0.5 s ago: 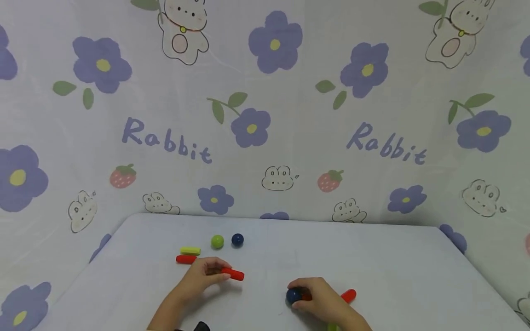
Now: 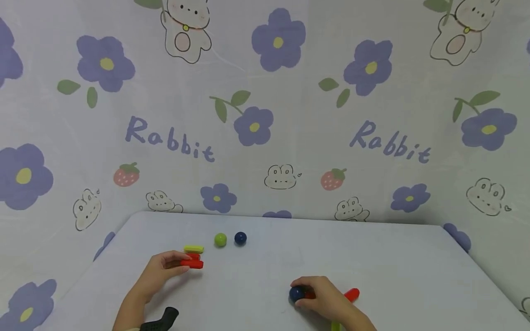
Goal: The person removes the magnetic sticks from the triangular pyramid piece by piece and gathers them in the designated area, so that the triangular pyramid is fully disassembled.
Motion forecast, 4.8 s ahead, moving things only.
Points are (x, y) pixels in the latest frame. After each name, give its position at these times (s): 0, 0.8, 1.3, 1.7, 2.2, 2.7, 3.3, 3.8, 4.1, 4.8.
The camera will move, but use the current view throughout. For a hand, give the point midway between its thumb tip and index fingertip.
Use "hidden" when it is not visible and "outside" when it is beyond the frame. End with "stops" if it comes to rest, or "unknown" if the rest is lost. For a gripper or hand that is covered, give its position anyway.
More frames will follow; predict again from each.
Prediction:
dark blue magnetic ball: (296, 293) (297, 294) (296, 294) (297, 294) (295, 296) (286, 305) (277, 304) (247, 278) (248, 278) (266, 251)
red magnetic stick: (309, 294) (309, 295) (312, 297) (317, 300) (314, 300) (306, 306) (296, 307) (306, 302) stops
yellow-green magnetic stick: (335, 325) (335, 327) (336, 327) (336, 326) (335, 325) (328, 327) (319, 327) (329, 325) stops
dark blue magnetic ball: hidden hidden hidden (336, 304) (333, 301) hidden hidden (323, 297) stops
left hand: (203, 253) (195, 259) (194, 258) (195, 248) (244, 263) (289, 293) (285, 291) (259, 268) (261, 268) (274, 241)
right hand: (293, 284) (294, 284) (298, 283) (334, 290) (321, 292) (313, 297) (301, 297) (309, 293) stops

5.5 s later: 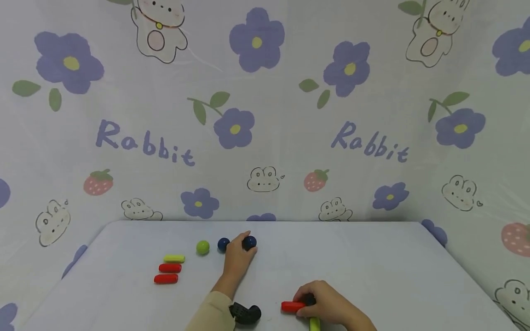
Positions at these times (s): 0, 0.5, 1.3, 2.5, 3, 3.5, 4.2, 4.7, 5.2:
red magnetic stick: (292, 307) (291, 308) (282, 299) (277, 297) stops
yellow-green magnetic stick: (315, 325) (313, 324) (286, 325) (259, 305) (238, 308) (174, 299) (161, 289) stops
dark blue magnetic ball: (310, 301) (308, 301) (297, 307) stops
left hand: (259, 232) (253, 252) (283, 299) (266, 292) (245, 293) (185, 287) (174, 279) (175, 279) (199, 263)

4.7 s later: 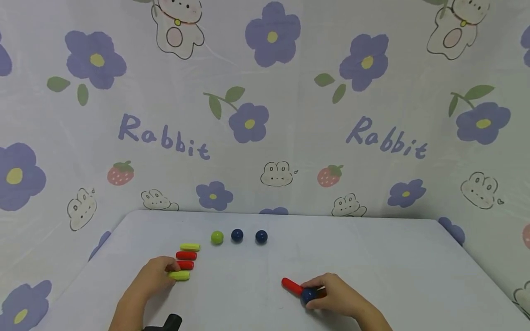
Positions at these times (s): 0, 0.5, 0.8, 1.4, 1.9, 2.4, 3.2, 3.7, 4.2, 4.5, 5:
red magnetic stick: (291, 286) (289, 286) (281, 289) (268, 297) (266, 300) (249, 290) (212, 291) (178, 290) (173, 283) stops
dark blue magnetic ball: (309, 295) (307, 295) (299, 298) (286, 306) (286, 306) (292, 304) (296, 300) stops
red magnetic stick: (321, 293) (319, 294) (311, 296) (300, 304) (299, 304) (304, 302) (309, 298) stops
left hand: (191, 267) (214, 253) (247, 266) (273, 279) (273, 286) (258, 281) (223, 279) (191, 278) (186, 274) stops
right hand: (304, 286) (302, 285) (294, 288) (282, 294) (282, 294) (287, 295) (291, 290) stops

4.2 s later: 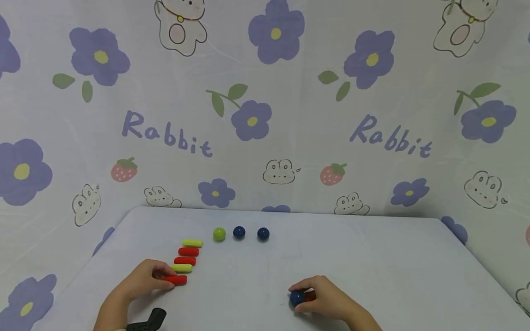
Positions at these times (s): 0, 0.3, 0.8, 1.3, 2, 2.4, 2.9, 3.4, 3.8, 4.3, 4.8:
dark blue magnetic ball: (297, 298) (297, 298) (297, 298) (297, 299) (281, 306) (275, 309) (264, 293) (264, 294) (248, 281) (261, 277) (280, 246)
red magnetic stick: (311, 296) (310, 296) (311, 296) (314, 301) (297, 308) (293, 311) (284, 296) (284, 296) (290, 294) (290, 302) (294, 310)
left hand: (189, 270) (189, 269) (188, 267) (213, 253) (284, 289) (284, 295) (274, 281) (274, 280) (258, 269) (270, 265) (287, 238)
right hand: (293, 288) (293, 287) (293, 287) (305, 289) (291, 296) (287, 299) (289, 284) (290, 283) (296, 281) (296, 286) (302, 292)

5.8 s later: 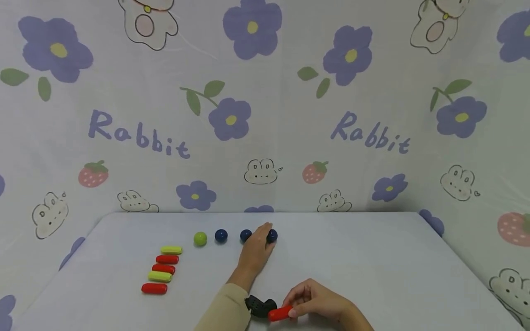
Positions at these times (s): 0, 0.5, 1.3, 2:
left hand: (277, 226) (276, 227) (274, 285) (276, 298)

